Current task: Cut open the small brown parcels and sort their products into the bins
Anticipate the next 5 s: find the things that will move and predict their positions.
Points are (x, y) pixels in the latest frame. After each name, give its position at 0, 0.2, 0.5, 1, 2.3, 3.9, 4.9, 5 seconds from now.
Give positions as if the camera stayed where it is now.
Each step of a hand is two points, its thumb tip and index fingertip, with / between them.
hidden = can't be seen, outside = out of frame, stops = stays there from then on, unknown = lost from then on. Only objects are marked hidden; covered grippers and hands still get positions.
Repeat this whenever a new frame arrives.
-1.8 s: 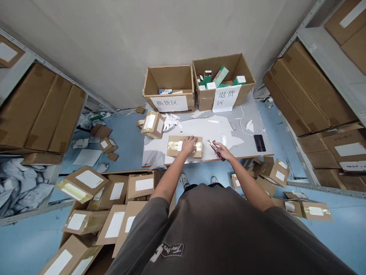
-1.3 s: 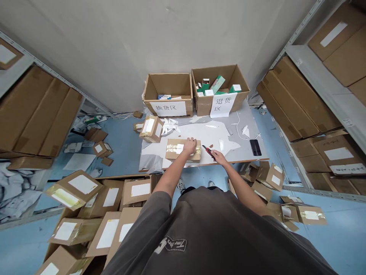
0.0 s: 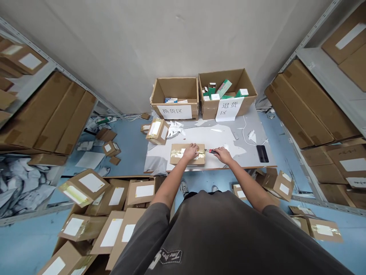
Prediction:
red and black utility knife: (213, 151) (220, 147) (214, 149) (216, 152) (214, 154) (209, 158) (211, 154) (210, 155)
left hand: (198, 154)/(198, 150) (196, 164)/(198, 150) (195, 164)/(197, 146) (188, 150)/(182, 140) (195, 162)/(191, 149) (193, 164)/(194, 152) (192, 154)/(195, 142) (192, 153)/(195, 142)
right hand: (215, 154)/(213, 151) (218, 148)/(216, 146) (215, 146)/(213, 145) (216, 148)/(214, 149) (214, 150)/(213, 153) (206, 157)/(208, 157) (213, 147)/(212, 151) (212, 149)/(211, 153)

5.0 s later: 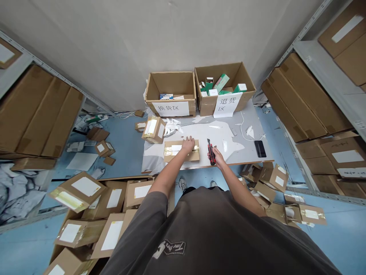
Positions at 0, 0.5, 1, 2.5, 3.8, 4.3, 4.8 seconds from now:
red and black utility knife: (211, 153) (207, 153) (206, 149) (231, 150) stops
left hand: (192, 151)/(194, 140) (191, 149)/(194, 141) (191, 149)/(194, 143) (182, 153)/(182, 144) (171, 140)/(171, 143) (173, 150)/(176, 147) (179, 167)/(176, 157)
right hand: (212, 146)/(211, 150) (207, 154)/(206, 152) (206, 150)/(205, 147) (230, 145)/(231, 148) (182, 156)/(183, 154) (194, 154)/(198, 147) (190, 150)/(194, 135)

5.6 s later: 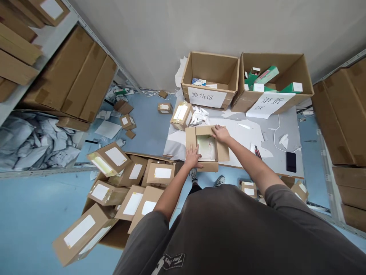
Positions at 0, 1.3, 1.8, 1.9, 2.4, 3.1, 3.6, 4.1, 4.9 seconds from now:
small brown cardboard parcel: (206, 147) (196, 145) (196, 145) (197, 145) (198, 145) (196, 144) (192, 144) (190, 142) (190, 142)
white and green illustrated book: (206, 147) (193, 149) (193, 148) (194, 149) (192, 148) (190, 147) (193, 134) (220, 131) (240, 139)
clear plastic sleeve: hidden hidden hidden hidden hidden hidden (195, 135) (221, 133) (241, 136)
left hand: (203, 168)/(201, 158) (190, 166)/(189, 164) (191, 166)/(189, 163) (191, 166)/(190, 163) (190, 166)/(188, 164) (189, 163)/(186, 162) (185, 162)/(181, 159) (209, 134)/(209, 132) (234, 144)/(230, 142)
right hand: (212, 134)/(213, 129) (190, 147)/(191, 137) (191, 145)/(191, 136) (193, 143)/(192, 135) (192, 143)/(189, 137) (192, 141)/(190, 137) (197, 127)/(202, 122) (223, 122)/(228, 113) (245, 142)/(243, 139)

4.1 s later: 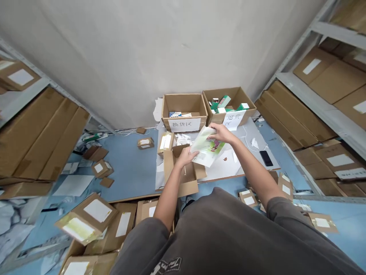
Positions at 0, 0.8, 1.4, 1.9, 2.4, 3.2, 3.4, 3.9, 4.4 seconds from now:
white and green illustrated book: (207, 147) (223, 151) (214, 159) (215, 159) (216, 159) (215, 160) (216, 158) (222, 146) (222, 140)
clear plastic sleeve: (208, 147) (224, 148) (217, 158) (225, 155) (230, 153) (230, 153) (230, 153) hidden hidden
left hand: (199, 152)/(198, 150) (221, 156)/(217, 155) (213, 166)/(205, 162) (217, 162)/(217, 161) (211, 173)/(208, 175) (212, 162)/(208, 162) unknown
right hand: (207, 139)/(208, 131) (229, 151)/(227, 150) (219, 160)/(221, 155) (225, 161)/(226, 156) (231, 155)/(230, 156) (221, 160)/(221, 159) (223, 158)/(223, 157) (231, 146)/(232, 145) (233, 142)/(232, 139)

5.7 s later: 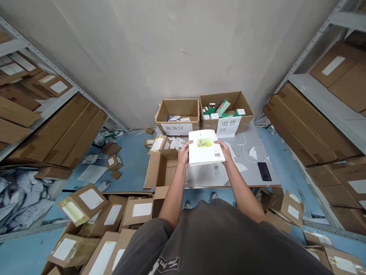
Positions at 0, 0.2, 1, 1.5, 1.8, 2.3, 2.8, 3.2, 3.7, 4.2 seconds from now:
white and green illustrated book: (205, 147) (203, 147) (202, 146) (199, 138) (207, 146) (204, 146) (210, 139) (209, 148) (201, 141) (207, 144)
right hand: (216, 147)/(215, 143) (215, 146)/(213, 139) (210, 150)/(211, 140) (206, 145)/(207, 139) (211, 147)/(208, 145) (211, 145)/(210, 140) (212, 141)/(207, 136) (223, 141)/(212, 137) (215, 141)/(214, 135) (212, 149)/(207, 144)

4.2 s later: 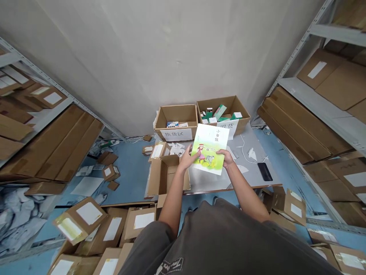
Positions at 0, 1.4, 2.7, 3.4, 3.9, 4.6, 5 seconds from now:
white and green illustrated book: (209, 148) (178, 110) hidden hidden hidden hidden hidden
clear plastic sleeve: hidden (201, 164) (201, 164) (213, 169) (201, 166) (169, 172) (176, 174)
left hand: (202, 153)/(198, 146) (177, 119)/(171, 109) (207, 175)/(208, 165) (205, 181)/(208, 180) (192, 173)/(196, 169) (163, 191)/(162, 180) (169, 203)/(168, 195)
right hand: (215, 152)/(209, 148) (181, 114)/(183, 102) (216, 170)/(217, 161) (221, 176)/(220, 177) (206, 164)/(201, 163) (174, 185)/(171, 176) (179, 198)/(182, 183)

